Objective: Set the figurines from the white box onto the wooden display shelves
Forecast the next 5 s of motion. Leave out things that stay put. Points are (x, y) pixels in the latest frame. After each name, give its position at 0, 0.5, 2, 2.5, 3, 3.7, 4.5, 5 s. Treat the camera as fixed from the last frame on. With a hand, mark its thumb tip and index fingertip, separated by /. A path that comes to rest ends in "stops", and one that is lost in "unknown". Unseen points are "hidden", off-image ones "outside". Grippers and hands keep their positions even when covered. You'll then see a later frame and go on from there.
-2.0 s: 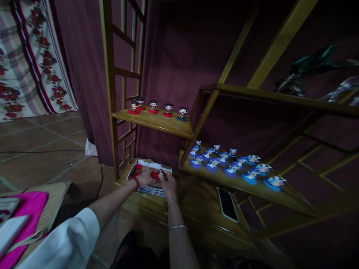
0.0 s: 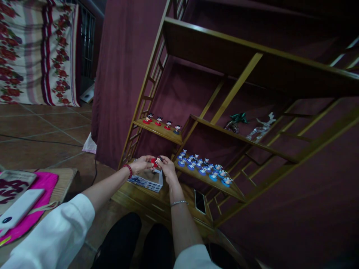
black-haired doll figurine: (158, 161) (160, 158) (160, 150) (160, 148) (160, 147) (162, 140) (164, 135) (166, 128)
round red figurine base: (154, 162) (155, 161) (156, 154) (156, 153) (156, 151) (159, 145) (161, 140) (162, 131)
left hand: (156, 164)/(157, 160) (156, 163)/(157, 158) (156, 154)/(157, 152) (155, 152)/(158, 150) (156, 151)/(158, 148) (157, 145)/(159, 141) (160, 141)/(162, 137) (162, 133)/(163, 129)
right hand: (157, 160)/(159, 157) (158, 159)/(160, 155) (158, 152)/(159, 147) (158, 151)/(159, 146) (158, 149)/(159, 144) (160, 142)/(161, 139) (162, 136)/(163, 132) (163, 133)/(165, 124)

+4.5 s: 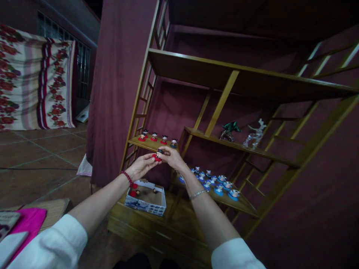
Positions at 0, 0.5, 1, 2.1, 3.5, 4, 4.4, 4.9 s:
black-haired doll figurine: (160, 153) (160, 145) (159, 140) (155, 138) stops
round red figurine base: (157, 159) (157, 149) (156, 144) stops
left hand: (156, 160)/(158, 155) (158, 151)/(158, 148) (152, 147)/(154, 145) (154, 156)/(152, 144) (152, 154)/(153, 144) (151, 156)/(153, 144) stops
right hand: (158, 155)/(158, 150) (159, 151)/(159, 142) (156, 144)/(159, 138) (152, 142)/(156, 136) (152, 143)/(154, 138) (152, 143)/(154, 139) stops

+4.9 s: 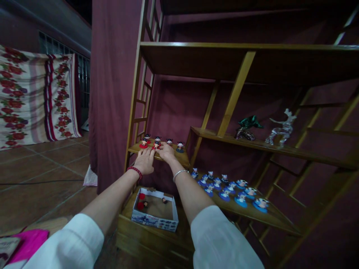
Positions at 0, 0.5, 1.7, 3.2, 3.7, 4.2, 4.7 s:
left hand: (151, 167)/(154, 151) (151, 167)/(154, 151) (151, 168)/(155, 151) (154, 196)/(157, 181) unknown
right hand: (155, 150)/(159, 145) (155, 149)/(159, 144) (162, 151)/(160, 147) (156, 190)/(150, 181) (161, 215)/(156, 208) (162, 220)/(159, 221) (161, 221)/(157, 222)

